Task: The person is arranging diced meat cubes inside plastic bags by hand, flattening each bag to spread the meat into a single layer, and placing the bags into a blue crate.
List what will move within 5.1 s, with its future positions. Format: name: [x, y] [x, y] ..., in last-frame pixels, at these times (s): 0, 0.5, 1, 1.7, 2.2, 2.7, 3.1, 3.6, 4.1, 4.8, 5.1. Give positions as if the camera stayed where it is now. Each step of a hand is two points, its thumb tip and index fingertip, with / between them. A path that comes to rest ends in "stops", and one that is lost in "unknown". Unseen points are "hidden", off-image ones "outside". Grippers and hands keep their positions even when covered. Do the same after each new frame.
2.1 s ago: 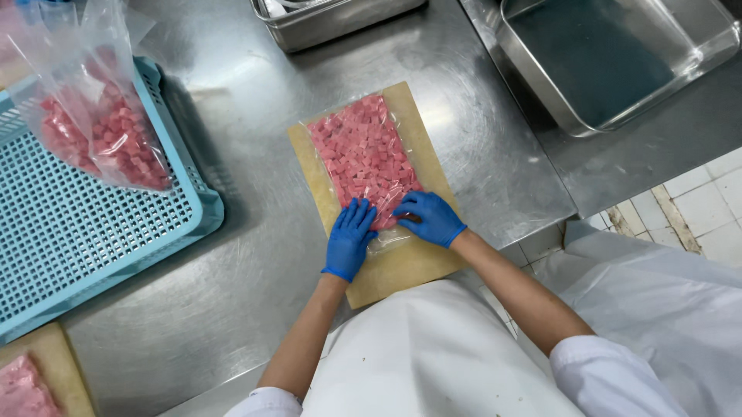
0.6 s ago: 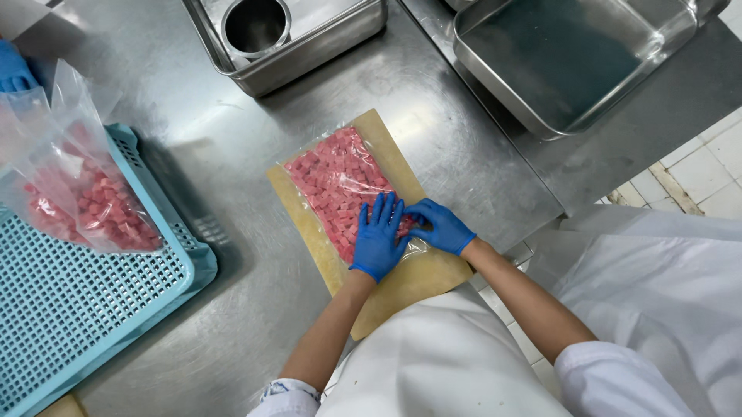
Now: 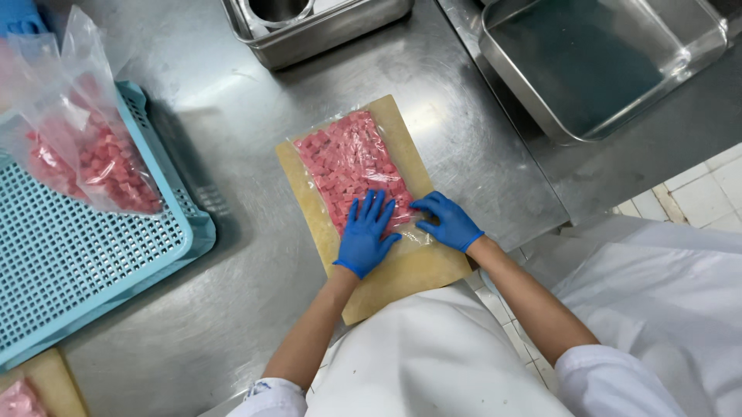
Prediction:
left hand: [400, 236]/[396, 203] [389, 238]/[383, 205] [378, 242]/[378, 217] [369, 246]/[362, 222] [367, 239]/[358, 216] [372, 198]/[361, 172] [373, 194]/[361, 167] [369, 194]/[368, 169] [372, 206]/[375, 176] [376, 201]/[381, 172] [392, 222]/[393, 195]
right hand: [416, 222]/[413, 205] [395, 226]/[392, 219] [386, 235]/[384, 231] [375, 242]/[368, 237] [369, 237]/[364, 231] [370, 188]/[363, 161] [370, 184]/[366, 157] [370, 191]/[367, 164] [380, 204]/[375, 180] [398, 203]/[394, 179] [411, 221]/[405, 192]

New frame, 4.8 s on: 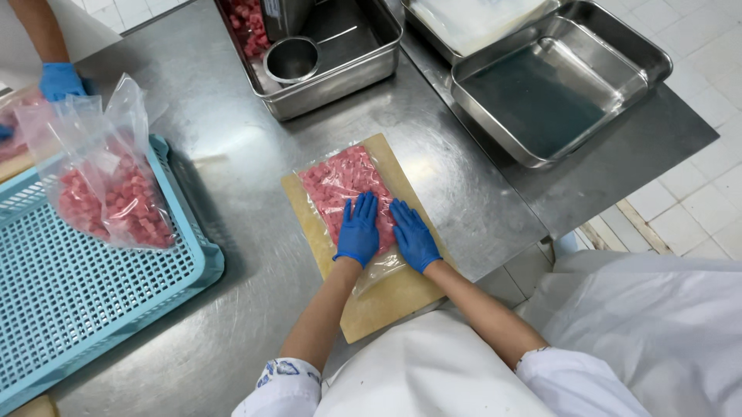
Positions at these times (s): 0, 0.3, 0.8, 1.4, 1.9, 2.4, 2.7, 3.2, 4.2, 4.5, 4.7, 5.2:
clear bag of diced meat: [351, 207] [355, 205] [352, 208] [351, 208] [354, 205] [354, 206] [353, 204] [355, 207] [355, 209] [355, 211] [364, 231] [361, 226]
left hand: [373, 227]/[376, 201] [389, 243]/[389, 219] [392, 250]/[394, 224] [390, 257]/[389, 228] [373, 257]/[375, 236] [369, 265]/[368, 239] [362, 260]/[366, 237] [357, 284]/[365, 266] [377, 303]/[368, 272] [363, 283]/[362, 279] [363, 309]/[369, 300] [356, 286]/[355, 283]
right hand: [393, 227]/[388, 206] [406, 241]/[399, 214] [397, 242]/[395, 231] [402, 243]/[398, 230] [377, 250]/[375, 246] [403, 243]/[401, 232] [404, 239]/[404, 228] [428, 239]/[419, 235] [422, 248]/[418, 248] [419, 253]/[415, 253] [422, 275]/[420, 275] [412, 255]/[415, 255]

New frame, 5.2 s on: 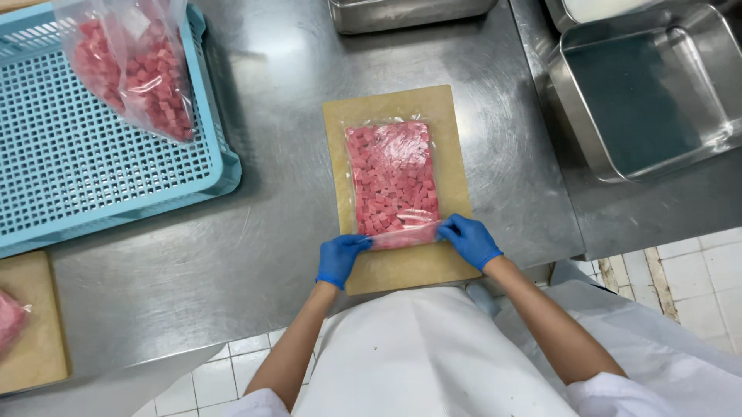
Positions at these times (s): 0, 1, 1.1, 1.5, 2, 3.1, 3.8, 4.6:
clear bag of diced meat: [393, 182] [396, 158] [406, 166] [406, 179] [384, 178] [57, 172] [40, 171] [40, 171]
clear bag of diced meat: [153, 81] [153, 81] [153, 81] [153, 81] [153, 81] [153, 81] [114, 56] [355, 152]
yellow cutting board: [401, 189] [401, 189] [401, 189] [401, 189] [401, 189] [401, 189] [401, 189] [357, 198]
left hand: [369, 241]/[369, 237] [385, 188]/[392, 169] [386, 174]/[390, 151] [392, 160]/[380, 134] [349, 168]/[332, 152] [17, 214]/outside [75, 40]/[82, 68] [342, 151]/[339, 160]
right hand: [437, 228]/[440, 228] [427, 185]/[413, 170] [434, 167]/[423, 151] [434, 155]/[433, 136] [429, 149]/[430, 139] [428, 170]/[423, 175] [419, 206]/[412, 204] [412, 242]/[419, 219]

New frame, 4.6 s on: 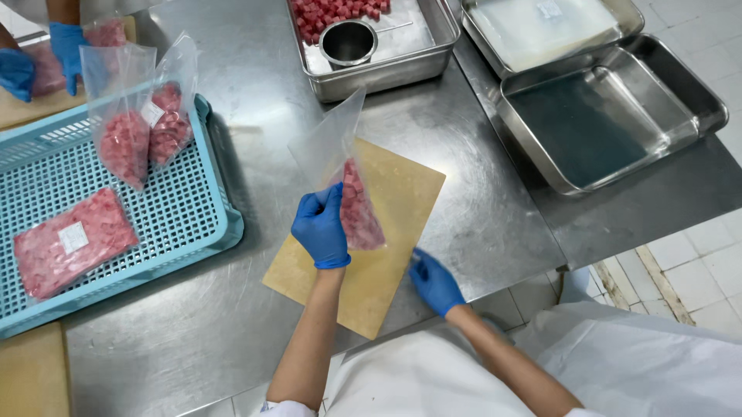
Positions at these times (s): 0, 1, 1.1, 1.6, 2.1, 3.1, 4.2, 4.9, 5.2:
clear bag of diced meat: [348, 191] [395, 243] [399, 247] [413, 250] [405, 257] [405, 238] [398, 244] stops
yellow cutting board: [355, 236] [399, 236] [380, 242] [390, 256] stops
right hand: [409, 270]/[413, 249] [448, 258]/[484, 239] [453, 263]/[487, 245] [428, 226]/[430, 217] [448, 241]/[446, 243] [413, 175]/[410, 169] [399, 245]/[403, 214] [374, 253]/[373, 223] [370, 262]/[363, 233]

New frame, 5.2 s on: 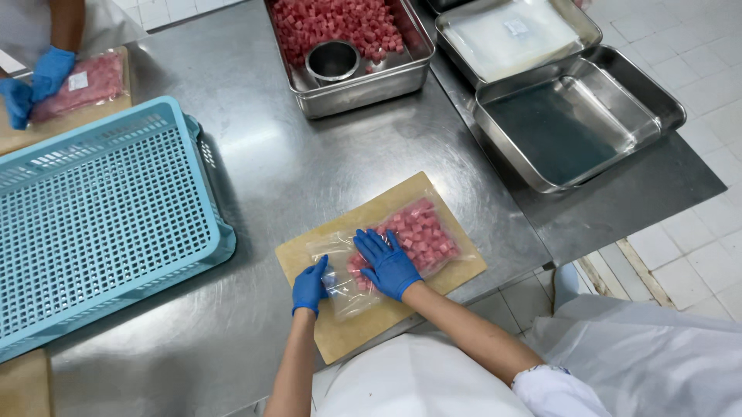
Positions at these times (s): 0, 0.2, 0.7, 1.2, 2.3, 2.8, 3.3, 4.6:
right hand: [362, 270]/[354, 242] [365, 256]/[362, 229] [407, 223]/[419, 197] [389, 235]/[391, 207] [391, 248]/[394, 220] [403, 260]/[403, 232] [411, 230]/[416, 203] [363, 273]/[350, 254]

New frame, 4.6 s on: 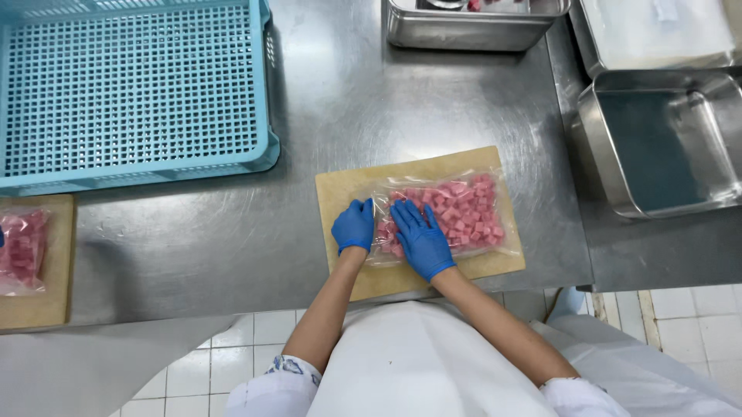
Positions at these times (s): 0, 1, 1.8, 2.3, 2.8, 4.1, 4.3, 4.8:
right hand: [397, 229]/[390, 205] [382, 240]/[379, 214] [421, 195]/[418, 188] [416, 190]/[415, 184] [426, 218]/[424, 213] [419, 223]/[416, 221] [408, 230]/[405, 224] [439, 206]/[440, 199]

